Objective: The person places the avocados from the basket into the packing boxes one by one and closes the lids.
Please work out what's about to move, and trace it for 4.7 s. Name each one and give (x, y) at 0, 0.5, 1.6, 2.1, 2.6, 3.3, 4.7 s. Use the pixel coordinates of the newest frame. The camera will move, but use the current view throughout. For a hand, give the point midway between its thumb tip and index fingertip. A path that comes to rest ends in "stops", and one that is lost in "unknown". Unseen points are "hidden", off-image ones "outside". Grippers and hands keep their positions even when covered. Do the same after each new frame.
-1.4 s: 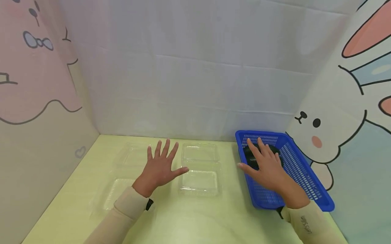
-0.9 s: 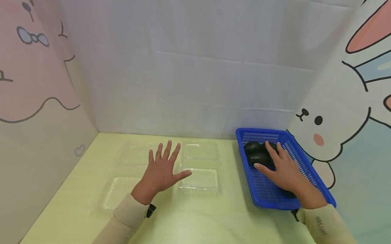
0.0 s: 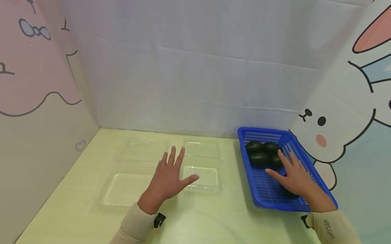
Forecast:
left hand: (189, 162) (188, 163) (187, 167) (185, 165) (182, 165) stops

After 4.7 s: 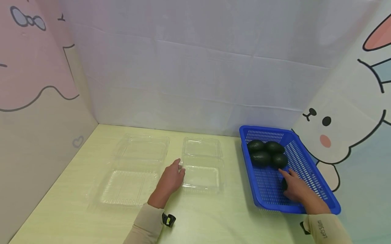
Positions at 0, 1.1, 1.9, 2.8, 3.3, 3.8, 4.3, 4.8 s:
dark green avocado: (290, 186) (290, 175) (291, 163) (277, 151) (261, 143) (244, 143) (227, 147) (215, 155)
right hand: (282, 181) (283, 172) (283, 161) (269, 146) (253, 140) (237, 141) (220, 149) (208, 158)

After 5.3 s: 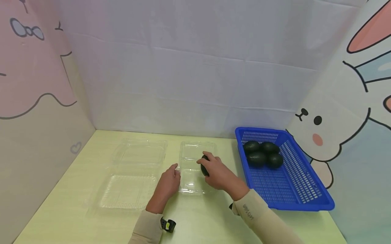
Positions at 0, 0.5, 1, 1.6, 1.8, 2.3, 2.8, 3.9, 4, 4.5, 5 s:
dark green avocado: (207, 166) (205, 172) (205, 174) (205, 177) stops
right hand: (201, 170) (198, 177) (198, 179) (197, 181) (196, 178) (207, 165) (234, 144) (249, 149) (249, 151) (249, 154) (248, 158)

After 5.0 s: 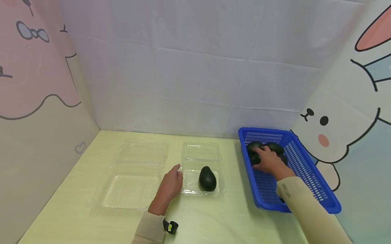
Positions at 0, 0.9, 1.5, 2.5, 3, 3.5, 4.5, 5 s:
dark green avocado: (258, 158) (258, 161) (260, 164) (264, 154) (263, 148) (255, 144) (233, 145) (225, 153)
right hand: (252, 158) (252, 161) (254, 165) (259, 155) (257, 148) (250, 142) (228, 148) (221, 156)

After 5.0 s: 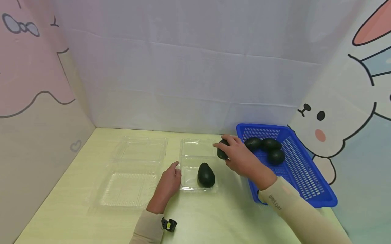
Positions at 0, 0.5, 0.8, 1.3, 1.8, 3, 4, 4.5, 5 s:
dark green avocado: (224, 150) (217, 159) (215, 165) (213, 168) (211, 172) (210, 173) stops
right hand: (219, 153) (213, 163) (211, 168) (208, 172) (206, 175) (206, 175) (205, 173) (205, 175) (209, 162)

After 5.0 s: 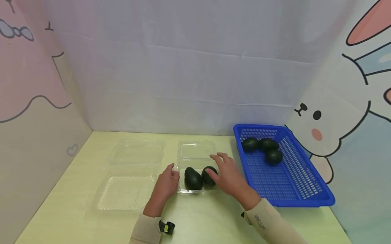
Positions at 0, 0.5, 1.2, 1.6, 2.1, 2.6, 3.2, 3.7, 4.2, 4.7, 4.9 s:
small clear plastic clamshell box: (197, 167) (197, 167) (197, 167) (196, 167) (196, 166) (197, 165) (197, 166) (197, 169) (198, 175) (198, 179) (198, 179)
left hand: (173, 167) (174, 162) (177, 157) (179, 155) (180, 154) (179, 153) (178, 153) (178, 153) (178, 155) (175, 162) (174, 165)
right hand: (207, 163) (212, 154) (212, 153) (210, 152) (210, 152) (212, 151) (215, 151) (216, 155) (217, 161) (218, 170) (219, 173)

